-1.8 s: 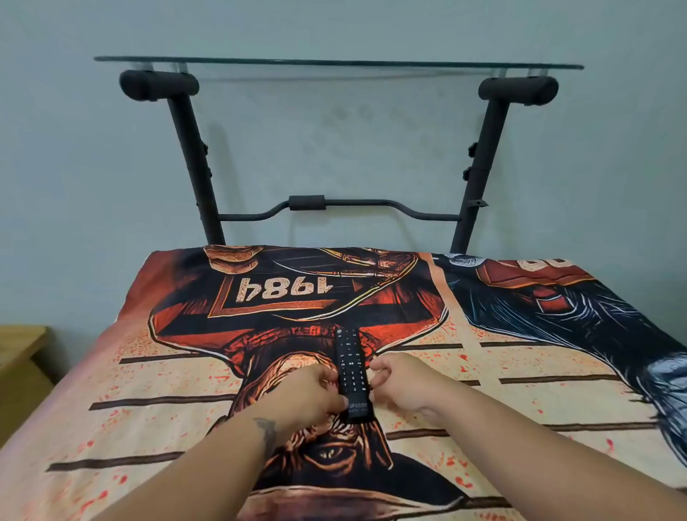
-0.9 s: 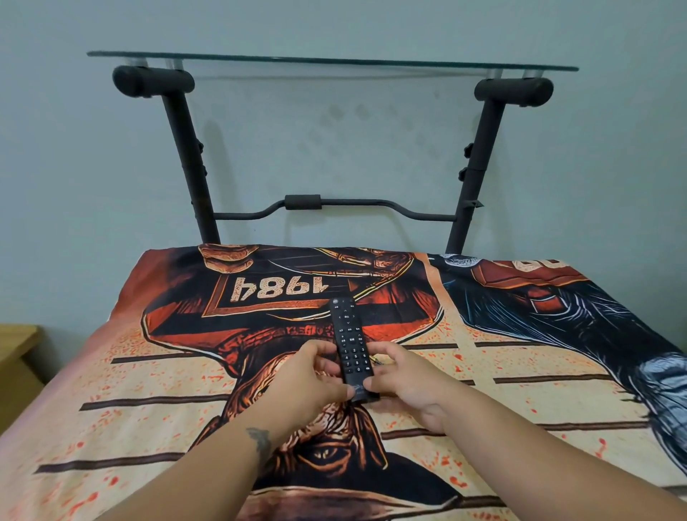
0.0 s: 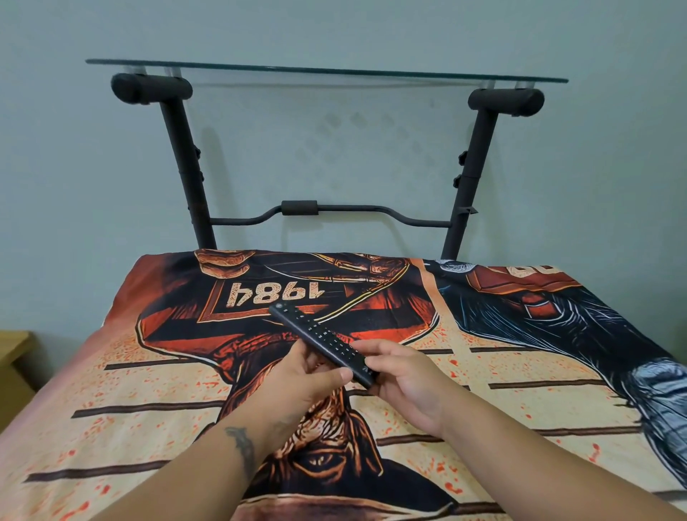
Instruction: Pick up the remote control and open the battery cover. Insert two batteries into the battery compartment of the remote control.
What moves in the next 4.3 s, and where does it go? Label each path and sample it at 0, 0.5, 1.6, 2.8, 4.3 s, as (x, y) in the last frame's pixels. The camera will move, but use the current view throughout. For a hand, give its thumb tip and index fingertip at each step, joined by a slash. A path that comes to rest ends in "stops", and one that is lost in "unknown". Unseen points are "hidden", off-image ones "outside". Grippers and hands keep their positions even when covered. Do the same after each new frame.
black remote control: (323, 343) (319, 335) (342, 392) (345, 387) (321, 378)
black battery cover: hidden hidden (356, 342) (356, 328) (359, 390)
left hand: (350, 381)/(341, 340) (346, 361)/(338, 342) (354, 354)/(368, 353) (354, 336)/(366, 331) (345, 361)/(338, 349)
right hand: (363, 363)/(347, 349) (353, 350)/(360, 332) (347, 317)/(349, 335) (349, 316)/(348, 305) (361, 400)/(342, 386)

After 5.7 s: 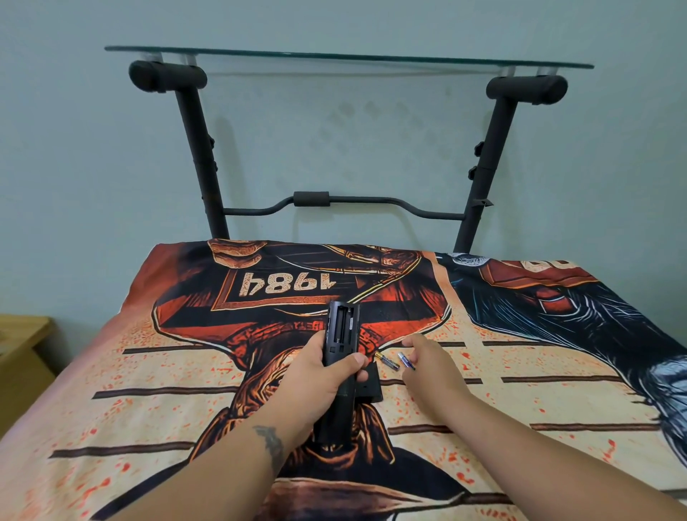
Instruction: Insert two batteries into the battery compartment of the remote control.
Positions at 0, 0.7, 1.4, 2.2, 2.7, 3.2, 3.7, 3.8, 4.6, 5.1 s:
black remote control: (338, 376) (339, 366) (341, 378) (345, 380) (341, 382) (336, 380) (340, 379) (341, 379) (344, 386) (350, 392)
blue and white battery: (407, 362) (374, 305) (370, 310) (363, 319) (358, 321) (346, 331) (346, 326) (346, 326) (355, 330) (361, 342)
left hand: (363, 356)/(356, 345) (354, 337)/(355, 324) (359, 347)/(357, 332) (364, 344)/(361, 331) (347, 328)/(357, 328) (341, 328)/(354, 328) (345, 328)/(346, 307) (345, 327)/(351, 311) (353, 335)/(367, 334) (373, 355)/(371, 341)
right hand: (408, 367)/(401, 340) (377, 316)/(371, 289) (371, 309)/(380, 297) (373, 315)/(376, 311) (366, 319)/(363, 310) (350, 350)/(349, 343) (349, 347)/(347, 342) (349, 345)/(347, 341) (354, 326)/(348, 331) (356, 329)/(352, 333)

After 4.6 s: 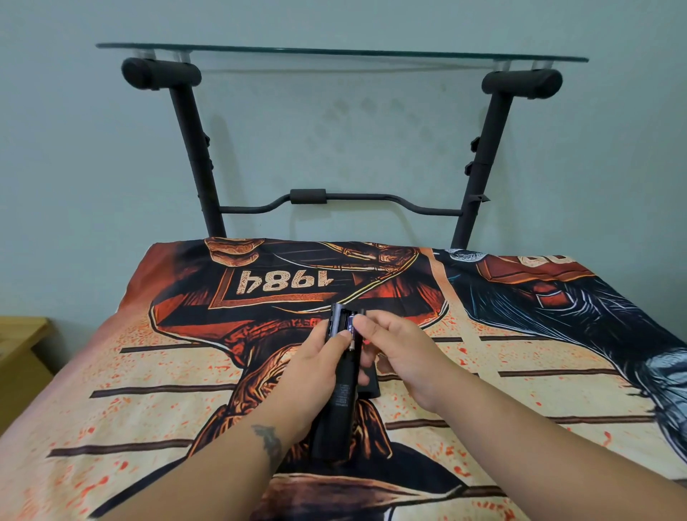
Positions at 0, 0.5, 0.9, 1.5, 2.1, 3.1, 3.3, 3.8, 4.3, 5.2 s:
gold and black battery: (384, 357) (384, 357) (384, 357) (384, 357) (384, 357) (381, 350) (378, 344) (374, 310) (363, 311) (352, 323)
left hand: (349, 331)/(363, 330) (369, 350)/(367, 336) (364, 350)/(365, 337) (360, 342)/(365, 335) (360, 341)/(361, 320) (357, 338)/(356, 322) (354, 337)/(355, 321) (351, 334)/(352, 321) (356, 338)/(356, 321) (350, 331)/(359, 326)
right hand: (350, 322)/(344, 327) (352, 325)/(348, 329) (352, 326)/(347, 327) (351, 327)/(346, 328) (375, 302)/(362, 317) (390, 352)/(380, 338) (384, 348)/(375, 342) (370, 321)/(372, 295) (361, 312)/(371, 300) (362, 317)/(353, 308)

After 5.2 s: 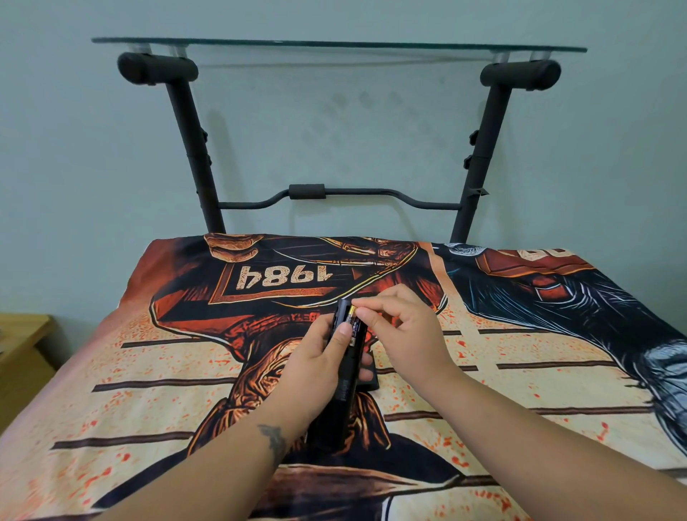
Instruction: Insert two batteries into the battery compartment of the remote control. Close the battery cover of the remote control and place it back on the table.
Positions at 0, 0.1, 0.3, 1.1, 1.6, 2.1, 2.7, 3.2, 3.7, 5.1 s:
black battery cover: (369, 382) (369, 382) (369, 382) (369, 382) (369, 382) (369, 382) (369, 382) (369, 382) (368, 378) (365, 319)
blue and white battery: (355, 329) (355, 329) (360, 329) (363, 333) (363, 337) (364, 339) (354, 325) (340, 319) (343, 321) hidden
gold and black battery: (350, 316) (352, 316) (355, 316) (357, 324) (357, 325) (358, 325) (345, 317) (333, 311) (335, 312) (342, 312)
left hand: (348, 324)/(357, 319) (348, 324)/(357, 320) (353, 324)/(363, 321) (356, 326)/(366, 320) (361, 330)/(370, 324) (362, 329)/(372, 320) (347, 326)/(358, 322) (331, 316)/(345, 320) (331, 318)/(347, 325) (359, 332)/(356, 327)
right hand: (360, 310)/(351, 301) (364, 305)/(355, 292) (362, 296)/(351, 301) (359, 301)/(349, 321) (359, 304)/(347, 318) (360, 306)/(347, 317) (360, 290)/(332, 316) (350, 354)/(352, 359) (352, 383)/(352, 380) (385, 281)/(367, 294)

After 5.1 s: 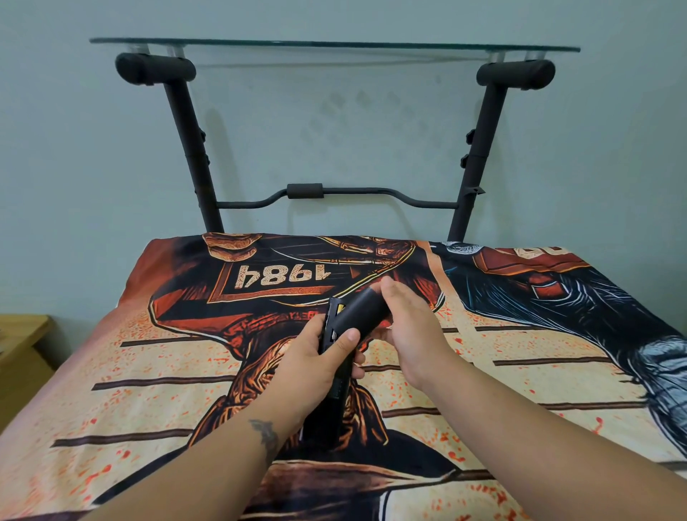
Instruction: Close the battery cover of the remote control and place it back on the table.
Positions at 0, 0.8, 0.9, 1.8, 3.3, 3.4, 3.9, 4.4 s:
black remote control: (333, 372) (337, 370) (337, 371) (343, 360) (359, 339) (359, 338) (358, 343) (356, 337)
black battery cover: (361, 315) (353, 319) (352, 320) (360, 316) (378, 305) (378, 304) (377, 310) (376, 303)
left hand: (356, 329)/(354, 324) (357, 331)/(359, 322) (356, 331)/(360, 322) (366, 334)/(366, 337) (377, 325)/(375, 325) (378, 325)/(376, 324) (380, 323)/(373, 314) (378, 318)/(370, 304)
right hand: (381, 279)/(364, 291) (357, 302)/(357, 296) (357, 302)/(354, 296) (367, 298)/(363, 292) (399, 274)/(361, 303) (396, 273)/(363, 305) (394, 279)/(362, 311) (389, 272)/(359, 295)

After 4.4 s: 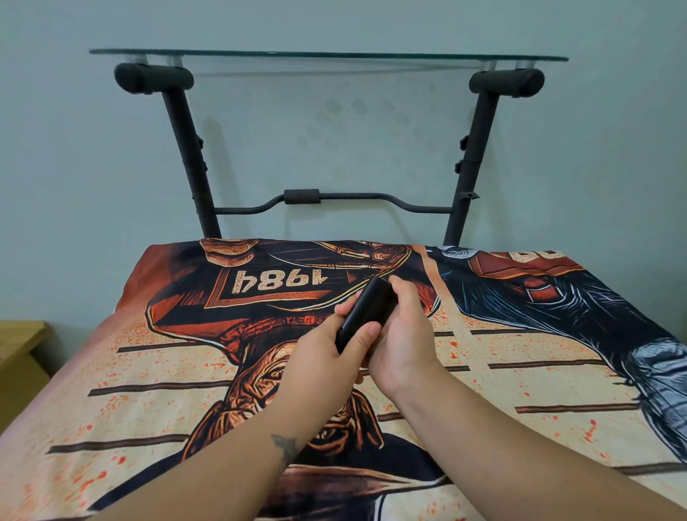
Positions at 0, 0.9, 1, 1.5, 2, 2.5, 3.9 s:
black remote control: (351, 341) (351, 329) (351, 329) (350, 335) (355, 339) (350, 329) (344, 301)
black battery cover: (369, 307) (365, 286) (365, 286) (364, 290) (373, 302) (368, 294) hidden
left hand: (372, 322)/(365, 308) (371, 299)/(368, 321) (373, 301)/(369, 322) (372, 307)/(371, 327) (376, 320)/(372, 317) (372, 311)/(372, 314) (364, 339)/(345, 305)
right hand: (383, 276)/(353, 300) (388, 252)/(352, 276) (387, 252)/(352, 277) (384, 256)/(352, 276) (378, 274)/(363, 290) (386, 252)/(353, 282) (366, 303)/(351, 292)

